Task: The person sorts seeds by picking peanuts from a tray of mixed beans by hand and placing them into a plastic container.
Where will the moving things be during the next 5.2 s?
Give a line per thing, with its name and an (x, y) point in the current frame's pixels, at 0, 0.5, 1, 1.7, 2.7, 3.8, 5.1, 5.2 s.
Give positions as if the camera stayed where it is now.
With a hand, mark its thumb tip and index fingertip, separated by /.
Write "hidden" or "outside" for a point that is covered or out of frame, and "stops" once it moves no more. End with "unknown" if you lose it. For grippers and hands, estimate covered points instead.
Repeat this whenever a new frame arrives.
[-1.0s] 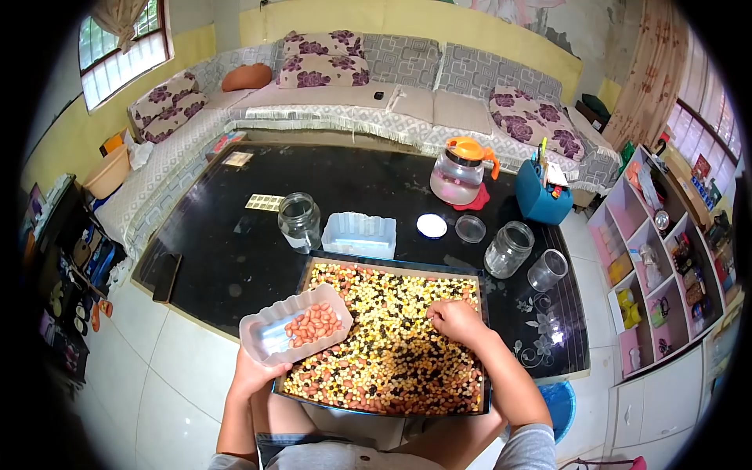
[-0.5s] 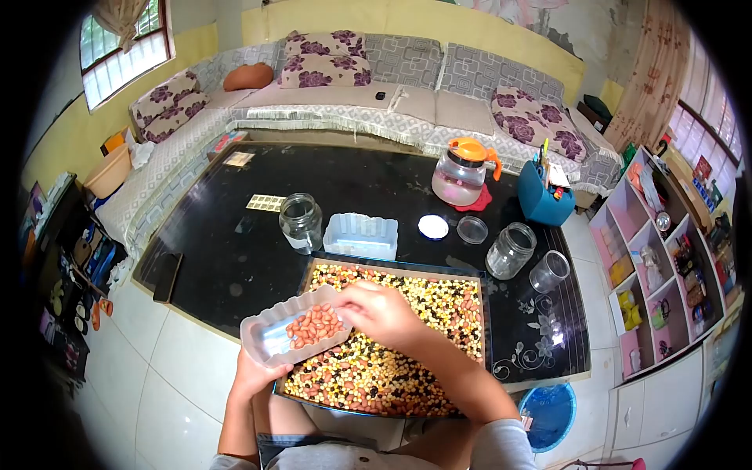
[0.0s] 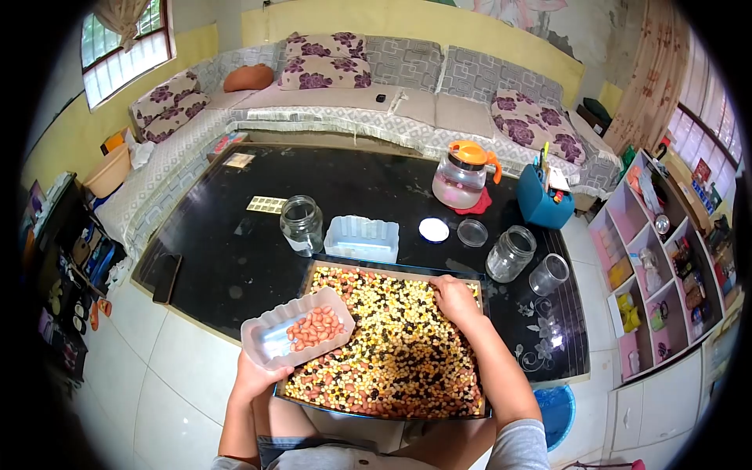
right hand: (435, 291)/(432, 282) (427, 291)/(428, 290) (347, 312)/(344, 301) (447, 312)/(445, 307) (435, 285)/(430, 279) (428, 288)/(428, 285) (429, 323)/(425, 311) (433, 317)/(429, 308)

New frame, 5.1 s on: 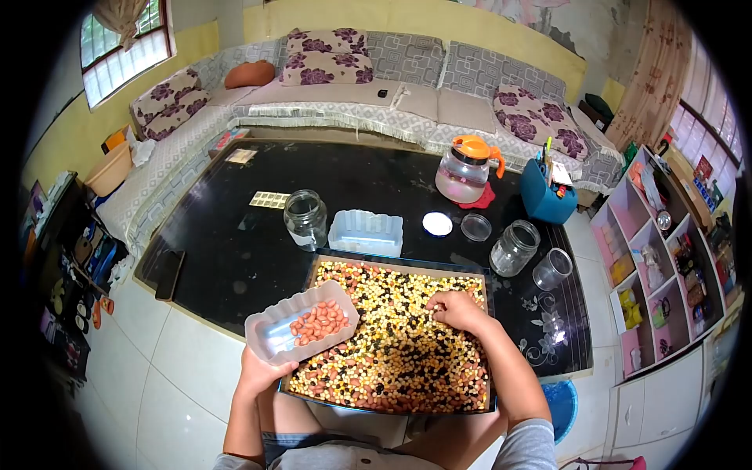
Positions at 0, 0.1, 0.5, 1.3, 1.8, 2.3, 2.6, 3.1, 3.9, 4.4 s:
right hand: (434, 317)/(430, 305) (437, 311)/(434, 302) (436, 312)/(435, 308) (350, 308)/(343, 293) (465, 314)/(460, 303) (450, 319)/(449, 313) (450, 314)/(449, 311) (351, 314)/(346, 301) (452, 321)/(451, 318) (359, 310)/(355, 299)

